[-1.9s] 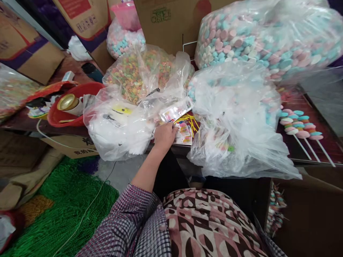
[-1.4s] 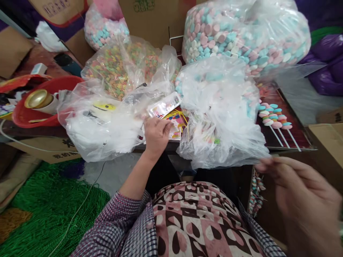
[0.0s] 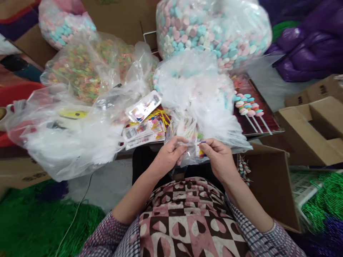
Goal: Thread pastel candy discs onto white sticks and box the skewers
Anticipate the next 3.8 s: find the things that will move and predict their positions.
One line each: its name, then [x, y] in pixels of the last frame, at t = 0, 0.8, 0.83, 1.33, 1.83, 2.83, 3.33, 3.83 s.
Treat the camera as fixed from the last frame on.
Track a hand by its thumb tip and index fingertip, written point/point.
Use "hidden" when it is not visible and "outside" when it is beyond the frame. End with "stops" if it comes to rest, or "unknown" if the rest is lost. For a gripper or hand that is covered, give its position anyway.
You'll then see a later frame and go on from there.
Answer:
clear printed candy wrapper: [192, 148] [192, 139] [192, 138] [187, 135] [200, 135] [188, 132] [190, 132] [189, 129]
pastel candy skewer: [242, 108] [242, 105] [242, 106] [246, 107] [250, 101] [250, 96] hidden hidden
left hand: [188, 145]/[187, 146] [188, 136]/[187, 141] [188, 137]/[187, 141] [182, 135]/[182, 139] [195, 134]/[193, 138] [184, 131]/[182, 134] [185, 133]/[183, 136] [184, 129]/[182, 134]
right hand: [200, 143]/[201, 148] [249, 118]/[247, 118] [248, 119]/[247, 119] [255, 121]/[250, 124] [270, 106]/[264, 107] [267, 94]/[261, 100] [255, 79]/[253, 76] [254, 80]/[254, 79]

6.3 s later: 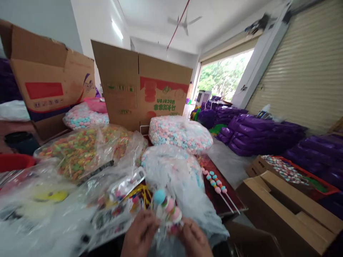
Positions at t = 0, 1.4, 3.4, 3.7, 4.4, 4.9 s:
clear printed candy wrapper: [165, 224] [168, 225] [177, 242] [165, 231] [152, 218] [156, 221]
pastel candy skewer: [170, 208] [182, 194] hidden [179, 206] [184, 217] [187, 218]
left hand: [160, 219]/[160, 223] [158, 222]/[160, 223] [179, 248]/[175, 245] [158, 229]/[158, 231] [148, 218]/[150, 217] [153, 221]/[154, 220]
right hand: [185, 221]/[174, 223] [201, 216]/[197, 217] unknown

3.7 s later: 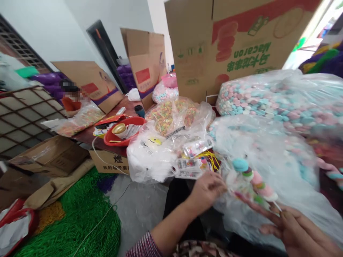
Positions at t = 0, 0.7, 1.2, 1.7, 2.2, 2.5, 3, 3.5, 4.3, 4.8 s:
clear printed candy wrapper: [236, 194] [222, 178] [226, 182] [227, 181] [228, 184] [233, 187] [241, 195] [246, 201] [228, 184] [231, 187]
pastel candy skewer: [258, 182] [265, 196] [270, 198] [268, 200] [270, 201] [271, 170] [239, 166] [246, 167] [264, 200] [266, 206]
left hand: [229, 188]/[228, 190] [218, 176]/[219, 176] [222, 180]/[224, 180] [221, 178]/[222, 179] [222, 180]/[225, 180] [226, 183]/[227, 183] [236, 193]/[239, 194] [244, 201]/[248, 205] [226, 182]/[226, 181] [230, 183]/[229, 183]
right hand: [278, 211]/[269, 207] [311, 227]/[298, 218] [322, 231]/[309, 224] [320, 236]/[309, 230] [327, 234]/[320, 229] [306, 208]/[298, 206] [265, 196]/[258, 194] [262, 197]/[259, 201] [309, 234]/[301, 231] [321, 246]/[306, 238]

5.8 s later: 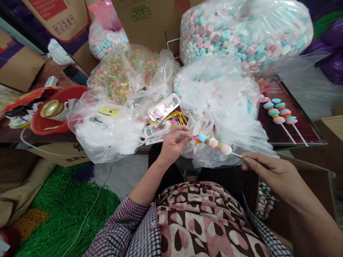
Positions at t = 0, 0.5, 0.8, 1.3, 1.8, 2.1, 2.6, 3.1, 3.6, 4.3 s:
clear printed candy wrapper: [192, 138] [195, 140] [197, 137] [198, 109] [182, 97] [179, 93] [186, 98] [187, 104] [186, 115] [187, 111]
pastel candy skewer: [216, 144] [213, 144] [211, 143] [212, 126] [206, 130] [202, 129] [200, 129] [200, 129] [197, 133] [198, 127]
left hand: [192, 137]/[193, 138] [196, 139]/[197, 141] [201, 138]/[202, 141] [211, 120]/[188, 85] [208, 103]/[211, 101] [208, 111]/[206, 113] [187, 103]/[193, 92] [192, 113]/[200, 110] [197, 125]/[200, 116] [212, 135]/[210, 128]
right hand: [243, 159]/[238, 156] [244, 154]/[240, 152] [238, 155]/[235, 153] [226, 148]/[220, 148] [218, 150]/[211, 152] [214, 151]/[209, 152] [211, 152]/[208, 151] [211, 152]/[206, 155] [209, 152]/[204, 156] [209, 151]/[203, 152]

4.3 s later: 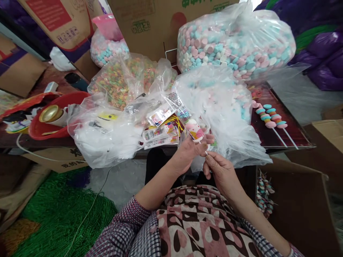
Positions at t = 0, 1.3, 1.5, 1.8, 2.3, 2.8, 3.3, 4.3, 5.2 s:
clear printed candy wrapper: [184, 116] [189, 134] [196, 130] [191, 130] [189, 128] [187, 128] [184, 129] [189, 130] [155, 122]
pastel candy skewer: [195, 131] [193, 138] [196, 131] [191, 130] [188, 127] [188, 129] [185, 130] [188, 132] [156, 126]
left hand: [207, 140]/[206, 133] [205, 139]/[206, 133] [204, 145]/[207, 146] [203, 145]/[202, 151] [191, 136]/[194, 137] [199, 136]/[199, 134] [198, 144]/[199, 151] [183, 143]/[181, 146] [159, 129]/[163, 137]
right hand: [206, 155]/[201, 156] [205, 156]/[200, 160] [207, 155]/[202, 159] [208, 153]/[204, 144] [205, 155]/[201, 144] [201, 156]/[195, 149] [216, 149]/[208, 146] [182, 134]/[183, 131] [182, 122]/[184, 123]

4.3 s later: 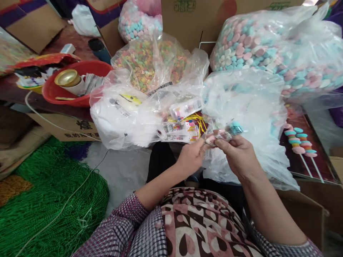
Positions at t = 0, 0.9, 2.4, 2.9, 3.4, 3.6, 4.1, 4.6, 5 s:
clear printed candy wrapper: [224, 133] [183, 116] [186, 119] [204, 121] [207, 122] [217, 127] [224, 129] [221, 126] [215, 149]
pastel candy skewer: [221, 135] [183, 119] [186, 122] [203, 123] [205, 124] [216, 128] [222, 131] [219, 128] [215, 147]
gold twist tie: hidden [201, 119] [205, 123] [197, 134] [199, 141] [204, 145] [214, 147] [210, 139] [220, 137]
left hand: [212, 145]/[209, 147] [186, 124]/[186, 133] [189, 128]/[189, 135] [197, 130]/[196, 138] [203, 131]/[199, 142] [207, 135]/[206, 149] [217, 142]/[216, 156] [212, 138]/[207, 149] [214, 132]/[228, 133]
right hand: [216, 136]/[214, 133] [204, 122]/[204, 124] [205, 126]/[207, 127] [201, 137]/[199, 137] [204, 139]/[202, 141] [207, 140]/[208, 145] [215, 142]/[211, 143] [213, 142]/[210, 143] [223, 142]/[220, 147]

